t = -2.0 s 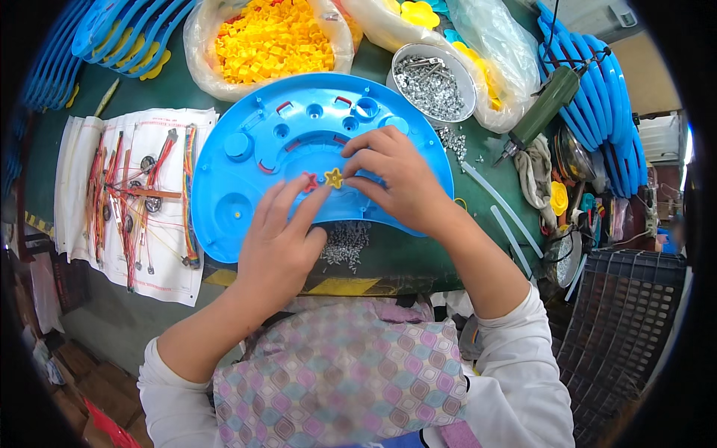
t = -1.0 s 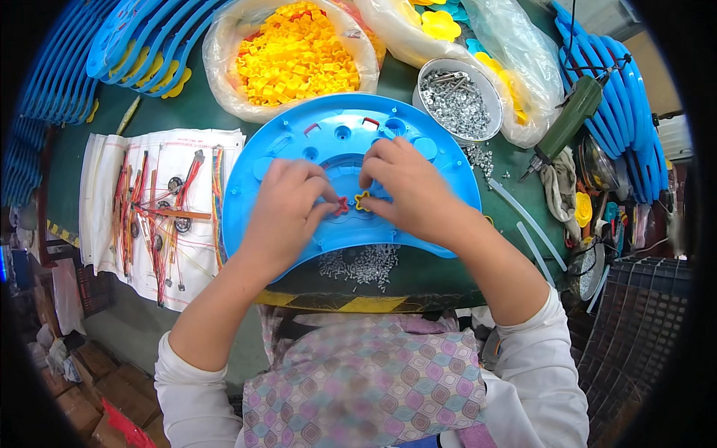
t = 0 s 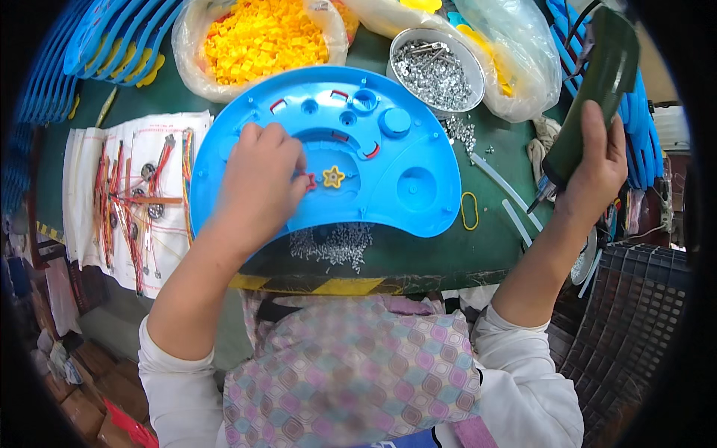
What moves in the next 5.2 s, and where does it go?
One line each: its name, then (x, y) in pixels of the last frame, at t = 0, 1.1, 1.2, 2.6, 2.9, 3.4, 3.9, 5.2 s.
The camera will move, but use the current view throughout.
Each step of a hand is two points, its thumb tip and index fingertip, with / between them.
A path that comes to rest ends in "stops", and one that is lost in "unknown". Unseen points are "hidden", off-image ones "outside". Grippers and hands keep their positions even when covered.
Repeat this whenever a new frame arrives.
green electric screwdriver: (592, 101) (471, 309) (467, 310) (467, 221) (512, 234) (549, 225) (513, 216) (471, 256)
wire harness with circuit board and speaker: (151, 200) (151, 200) (151, 200) (32, 204) hidden (258, 165) (324, 187) (323, 191)
left hand: (298, 176)/(296, 166) (330, 272)/(323, 262) (328, 271)/(321, 261) (28, 205)/(38, 200) (17, 217)/(17, 203) (267, 185)/(259, 177) (314, 199)/(317, 185) (320, 220)/(321, 202)
right hand: (591, 106)/(588, 91) (496, 398)/(385, 194) (492, 400)/(376, 192) (525, 323)/(389, 124) (566, 335)/(441, 121) (605, 323)/(494, 115) (557, 305)/(460, 94) (488, 332)/(382, 210)

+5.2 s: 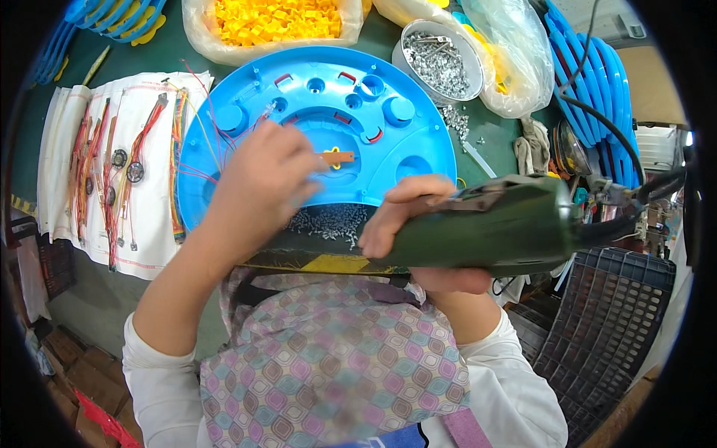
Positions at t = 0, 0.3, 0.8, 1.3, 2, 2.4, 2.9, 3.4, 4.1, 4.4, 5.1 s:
green electric screwdriver: (476, 230) (521, 233) (528, 209) (504, 154) (472, 130) (452, 124) (445, 119) (397, 122) (489, 113) (534, 151) (555, 178)
wire harness with circuit board and speaker: (328, 159) (328, 159) (328, 159) (343, 158) (299, 156) (283, 162) (287, 158) (195, 170) (303, 161) (316, 160) (329, 160)
left hand: (314, 194)/(318, 175) (346, 247)/(347, 229) (340, 212)/(339, 197) (336, 176)/(329, 165) (301, 181)/(290, 162) (287, 180)/(281, 161) (282, 174)/(276, 165) (284, 174)/(287, 157) (166, 158)/(164, 144) (178, 166)/(180, 146) (380, 115)/(386, 110)
right hand: (501, 299)/(389, 182) (573, 309)/(499, 155) (567, 295)/(480, 112) (519, 208)/(420, 83) (503, 208)/(358, 59) (488, 228)/(334, 60) (472, 207)/(335, 56) (392, 206)/(301, 80) (570, 179)/(408, 30) (591, 220)/(493, 63) (593, 226)/(516, 109)

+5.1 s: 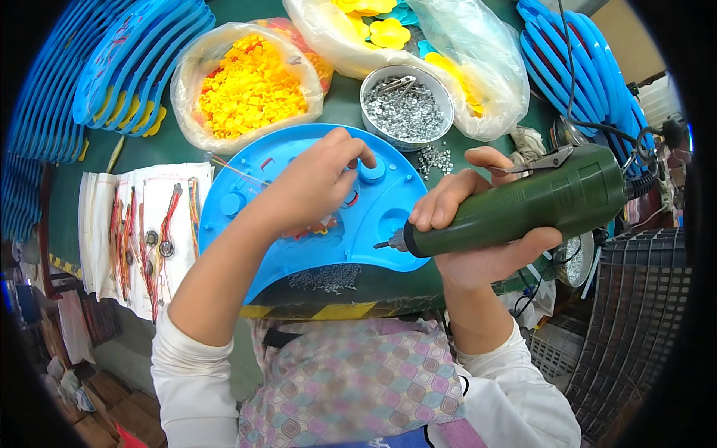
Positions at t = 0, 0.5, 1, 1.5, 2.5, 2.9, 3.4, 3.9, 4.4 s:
green electric screwdriver: (518, 206) (516, 190) (573, 194) (532, 176) (537, 212) (534, 222) (531, 237) (523, 250) (503, 231)
wire harness with circuit board and speaker: (308, 231) (309, 226) (313, 224) (322, 225) (303, 228) stops
left hand: (356, 176)/(362, 169) (337, 167)/(346, 145) (332, 158)/(330, 150) (326, 169)/(335, 151) (394, 233)/(393, 220) (385, 234)/(393, 222) (381, 239)/(392, 230) (389, 250)/(390, 226) (391, 274)/(382, 243)
right hand: (573, 246)/(466, 144) (570, 228)/(464, 142) (598, 218)/(549, 136) (533, 195)/(494, 129) (577, 259)/(517, 149) (570, 282)/(511, 157) (567, 304)/(511, 167) (540, 316)/(482, 176) (503, 293)/(442, 184)

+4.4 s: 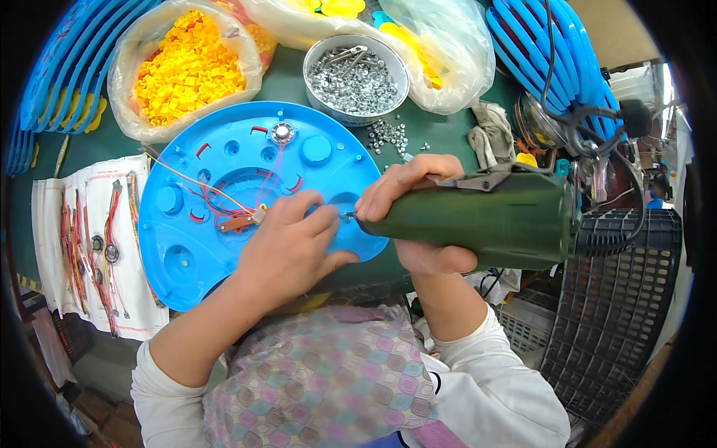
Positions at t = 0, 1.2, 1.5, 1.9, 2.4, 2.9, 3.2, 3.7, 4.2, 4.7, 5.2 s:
green electric screwdriver: (470, 215) (493, 204) (452, 223) (227, 263) (179, 259) (173, 245) (161, 188) (528, 110) (456, 67) (492, 81) (509, 101)
left hand: (345, 261)/(333, 228) (338, 248)/(337, 218) (275, 257)/(271, 245) (204, 277)/(195, 265) (209, 287)/(183, 274) (211, 287)/(187, 274) (209, 284)/(186, 262) (239, 188)/(235, 169) (327, 107)/(332, 104) (343, 115)/(341, 104) (348, 117)/(350, 104)
right hand: (473, 286)/(396, 161) (531, 263)/(427, 124) (536, 292)/(384, 114) (343, 364)/(160, 174) (167, 333)/(156, 194) (166, 318)/(149, 215) (143, 244)/(150, 173) (559, 106)/(509, 53) (472, 71)/(420, 37) (540, 110)/(456, 31) (553, 144)/(469, 39)

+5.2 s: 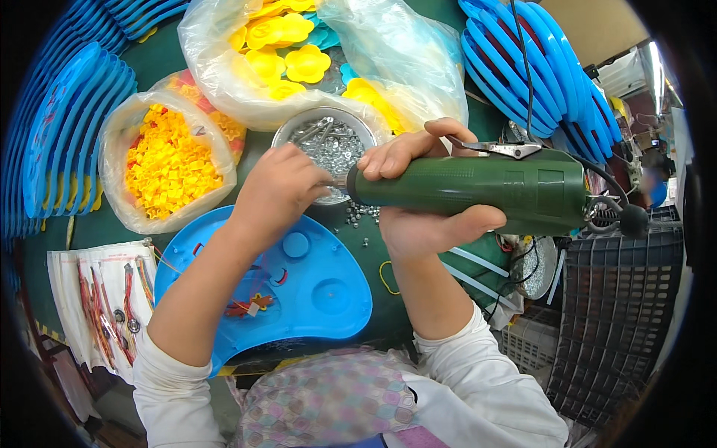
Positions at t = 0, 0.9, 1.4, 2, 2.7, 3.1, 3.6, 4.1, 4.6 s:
green electric screwdriver: (468, 188) (494, 197) (490, 195) (438, 189) (355, 175) (349, 167) (375, 173) (359, 153) (345, 161)
left hand: (323, 195)/(323, 183) (333, 209)/(336, 194) (328, 193)/(334, 177) (322, 176)/(327, 174) (259, 241)/(263, 229) (266, 239)/(267, 226) (272, 235)/(276, 223) stops
right hand: (515, 232)/(426, 113) (536, 258)/(457, 127) (524, 258)/(449, 127) (504, 241)/(390, 125) (334, 235)/(285, 152) (346, 217)/(278, 144) (435, 201)/(320, 129) (392, 187)/(297, 127) (383, 210)/(287, 141)

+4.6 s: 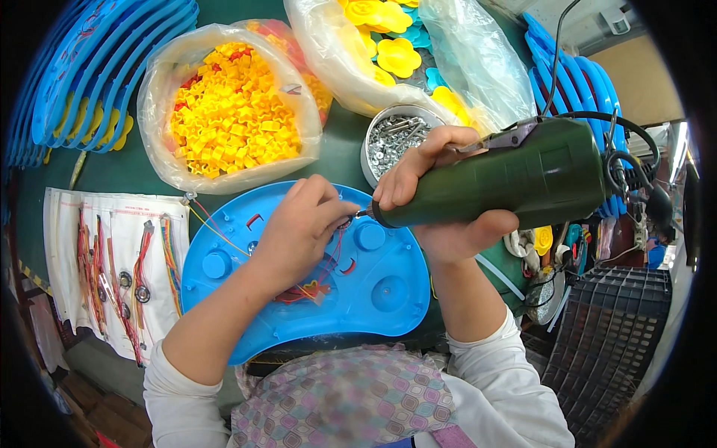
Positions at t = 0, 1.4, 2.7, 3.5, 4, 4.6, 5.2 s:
green electric screwdriver: (493, 179) (489, 229) (504, 217) (537, 197) (555, 193) (539, 186) (539, 186)
wire harness with circuit board and speaker: (301, 292) (301, 292) (301, 292) (301, 292) (299, 295) (286, 286) (301, 279)
left hand: (344, 223)/(352, 211) (327, 238)/(329, 219) (333, 234)/(345, 214) (331, 237)/(342, 209) (257, 264)/(269, 253) (271, 298)/(258, 303) (282, 247)/(272, 260)
right hand: (527, 232)/(417, 136) (529, 295)/(427, 138) (547, 271)/(448, 141) (584, 242)/(511, 134) (567, 180)/(546, 163) (289, 287)/(290, 266) (298, 285)/(294, 263)

